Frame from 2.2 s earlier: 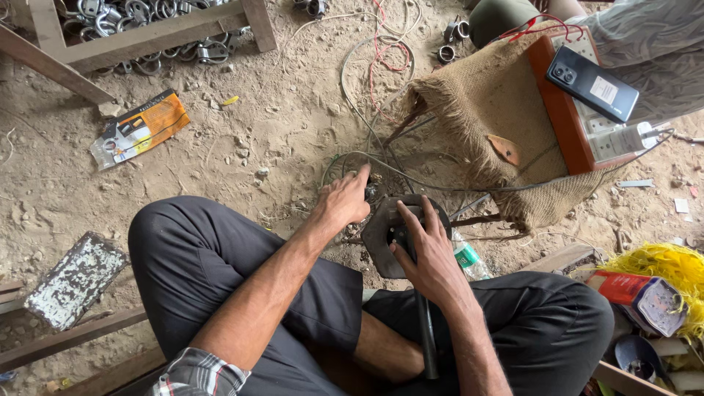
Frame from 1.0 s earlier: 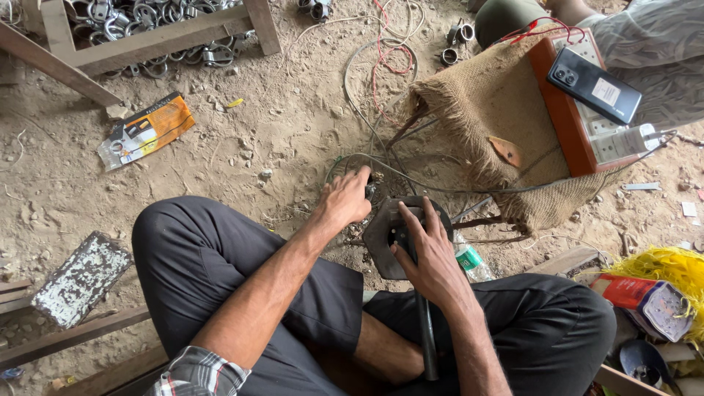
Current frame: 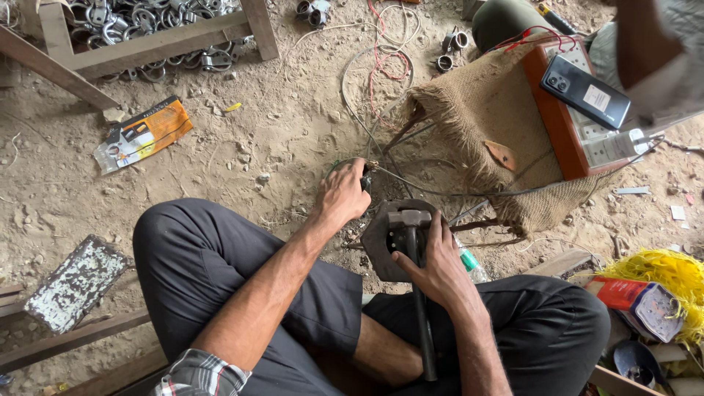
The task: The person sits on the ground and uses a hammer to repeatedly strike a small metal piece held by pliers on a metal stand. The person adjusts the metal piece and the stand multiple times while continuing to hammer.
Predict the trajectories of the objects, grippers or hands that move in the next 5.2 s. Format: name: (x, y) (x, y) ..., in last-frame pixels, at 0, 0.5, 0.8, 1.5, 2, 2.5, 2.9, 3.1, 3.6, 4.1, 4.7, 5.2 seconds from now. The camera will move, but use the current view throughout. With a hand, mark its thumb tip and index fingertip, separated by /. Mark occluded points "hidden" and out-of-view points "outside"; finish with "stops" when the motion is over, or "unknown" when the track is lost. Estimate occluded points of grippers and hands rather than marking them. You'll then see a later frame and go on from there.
pliers with black handles: (366, 175) (365, 175) (363, 173) (401, 187) (451, 199) (461, 199) (459, 163) (459, 155) (462, 160) (465, 172) (470, 167) (466, 157)
left hand: (353, 189)/(354, 168) (357, 187)/(356, 170) (350, 191)/(352, 163) (377, 203)/(405, 172) (455, 273)/(485, 268) (386, 152)/(372, 129) (360, 154)/(350, 147) (362, 153)/(354, 147) (366, 158)/(362, 154) (384, 167)/(379, 164) (384, 170)/(384, 167) (389, 168)/(391, 168)
right hand: (395, 257)/(444, 214) (392, 256)/(442, 216) (392, 256)/(441, 220) (458, 214)/(455, 205) (471, 229)/(447, 219) (457, 236)/(445, 194) (461, 198)/(451, 173) (454, 190)/(449, 173) (457, 199)/(454, 172) (451, 189)/(450, 194) (458, 200)/(453, 192) (459, 205)/(433, 176)

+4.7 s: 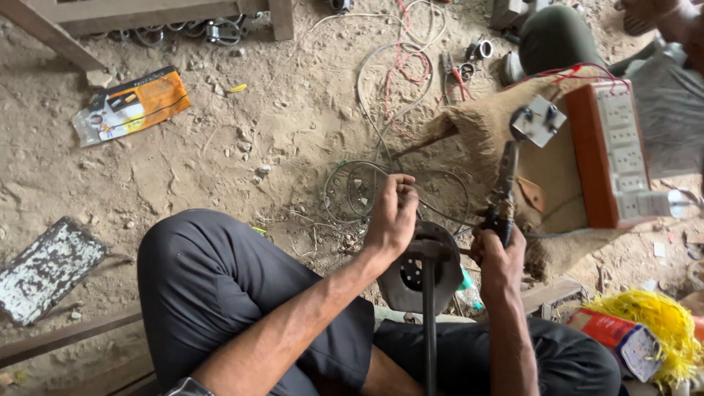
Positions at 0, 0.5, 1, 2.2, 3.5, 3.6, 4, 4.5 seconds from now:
square metal plate with ring clamp: (537, 121) (548, 123) (514, 137) (539, 145) (542, 146) (540, 145) (546, 145) (549, 145)
right hand: (485, 233)/(479, 222) (496, 246)/(471, 210) (482, 242)/(457, 213) (472, 239)/(468, 212) (469, 234)/(490, 197) (466, 235)/(491, 198) (472, 235)/(493, 194) (474, 233)/(504, 190)

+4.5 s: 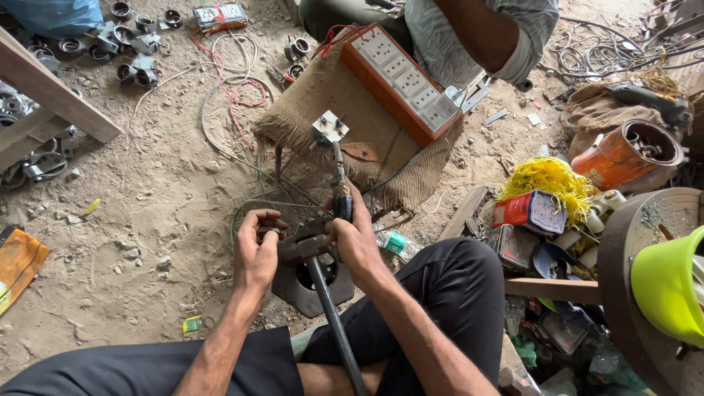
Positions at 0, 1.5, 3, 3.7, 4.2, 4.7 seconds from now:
ball-peen hammer: (329, 308) (329, 308) (347, 306) (381, 240) (333, 276) (329, 280)
pliers with black handles: (341, 187) (316, 196) (264, 259) (268, 297) (263, 297) (259, 291)
square metal plate with ring clamp: (329, 129) (305, 120) (264, 197) (316, 266) (303, 269) (304, 262)
left hand: (273, 232)/(279, 217) (328, 266)/(317, 231) (268, 295)/(261, 297) (242, 339)/(241, 330) (235, 336)/(234, 329) (228, 314)/(249, 292)
right hand: (333, 229)/(340, 176) (313, 214)/(323, 179) (332, 323)/(372, 306) (375, 243)/(376, 248) (349, 306)/(350, 269) (345, 309)/(344, 271)

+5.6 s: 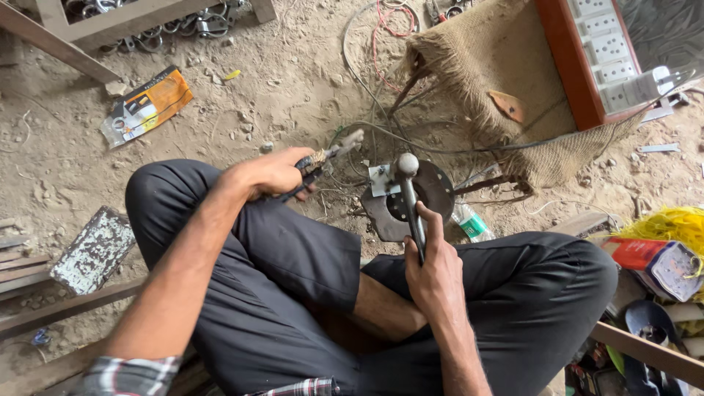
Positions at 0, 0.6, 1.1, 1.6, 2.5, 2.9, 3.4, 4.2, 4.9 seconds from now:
ball-peen hammer: (410, 202) (410, 198) (414, 200) (417, 199) (418, 194) (395, 195) (396, 196) (381, 197) (382, 196)
pliers with black handles: (317, 162) (343, 217) (363, 225) (353, 206) (334, 163) (344, 166) (345, 167) stops
square metal plate with ring clamp: (383, 180) (383, 180) (383, 180) (383, 180) (373, 163) (365, 173) (364, 176) stops
left hand: (302, 181)/(324, 168) (352, 269)/(344, 221) (367, 263)/(364, 241) (353, 236)/(356, 223) (341, 173)/(330, 182) (347, 181)/(335, 191) (347, 182)/(339, 195) (348, 186)/(348, 196) (349, 186)/(346, 195)
right hand: (408, 241)/(422, 205) (409, 237)/(424, 201) (409, 237)/(425, 201) (410, 234)/(427, 198) (412, 228)/(427, 190) (395, 229)/(404, 187) (394, 229)/(401, 190) (386, 231)/(388, 190) (385, 227)/(386, 187)

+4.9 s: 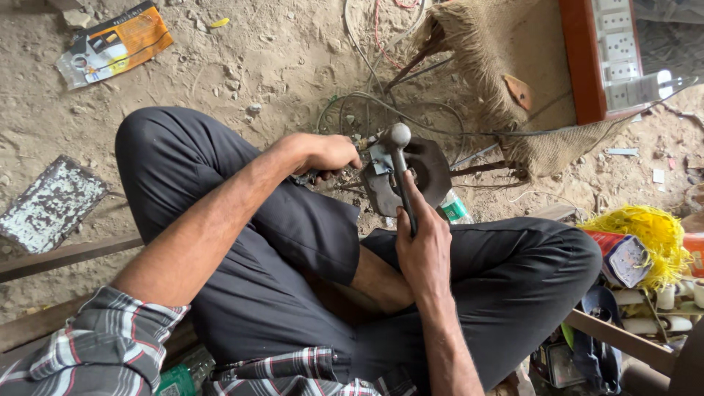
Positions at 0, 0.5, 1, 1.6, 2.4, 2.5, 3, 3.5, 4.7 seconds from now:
ball-peen hammer: (401, 176) (382, 179) (413, 177) (414, 180) (424, 171) (413, 170) (423, 166) stops
pliers with black handles: (359, 145) (354, 131) (355, 132) (357, 130) (352, 131) (353, 132) (354, 136) (364, 137) (345, 132)
square metal plate with ring clamp: (381, 158) (383, 139) (373, 140) (376, 141) (372, 144) (374, 144) (389, 149) stops
left hand: (357, 163)/(351, 172) (345, 151)/(339, 162) (345, 152)/(337, 160) (346, 152)/(337, 160) (338, 148)/(331, 153) (339, 150)/(330, 155) (340, 157)/(338, 158) (356, 158)/(347, 165) (347, 153)/(323, 148)
right hand: (400, 209)/(408, 167) (387, 213)/(389, 173) (410, 211)/(418, 174) (412, 214)/(418, 177) (416, 207)/(429, 171) (409, 208)/(422, 170) (416, 201)/(433, 165) stops

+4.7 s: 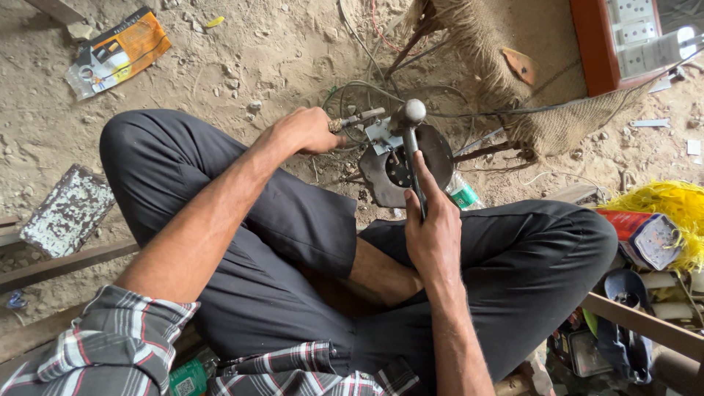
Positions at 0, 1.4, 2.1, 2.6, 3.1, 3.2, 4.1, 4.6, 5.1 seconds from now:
ball-peen hammer: (412, 154) (410, 151) (396, 149) (390, 159) (426, 161) (406, 162) (395, 169) (394, 180) (422, 165)
left hand: (343, 146)/(319, 143) (332, 155)/(318, 153) (333, 153)/(321, 142) (329, 150)/(317, 145) (334, 150)/(317, 139) (334, 149)/(317, 141) (332, 145)/(319, 138) (329, 155)/(321, 157) (338, 156)/(325, 158)
right hand: (407, 191)/(421, 150) (405, 192)/(417, 151) (398, 189)/(408, 149) (395, 201)/(400, 157) (420, 198)/(436, 160) (407, 209)/(415, 165) (397, 209)/(402, 167) (401, 221)/(402, 178) (416, 202)/(432, 168)

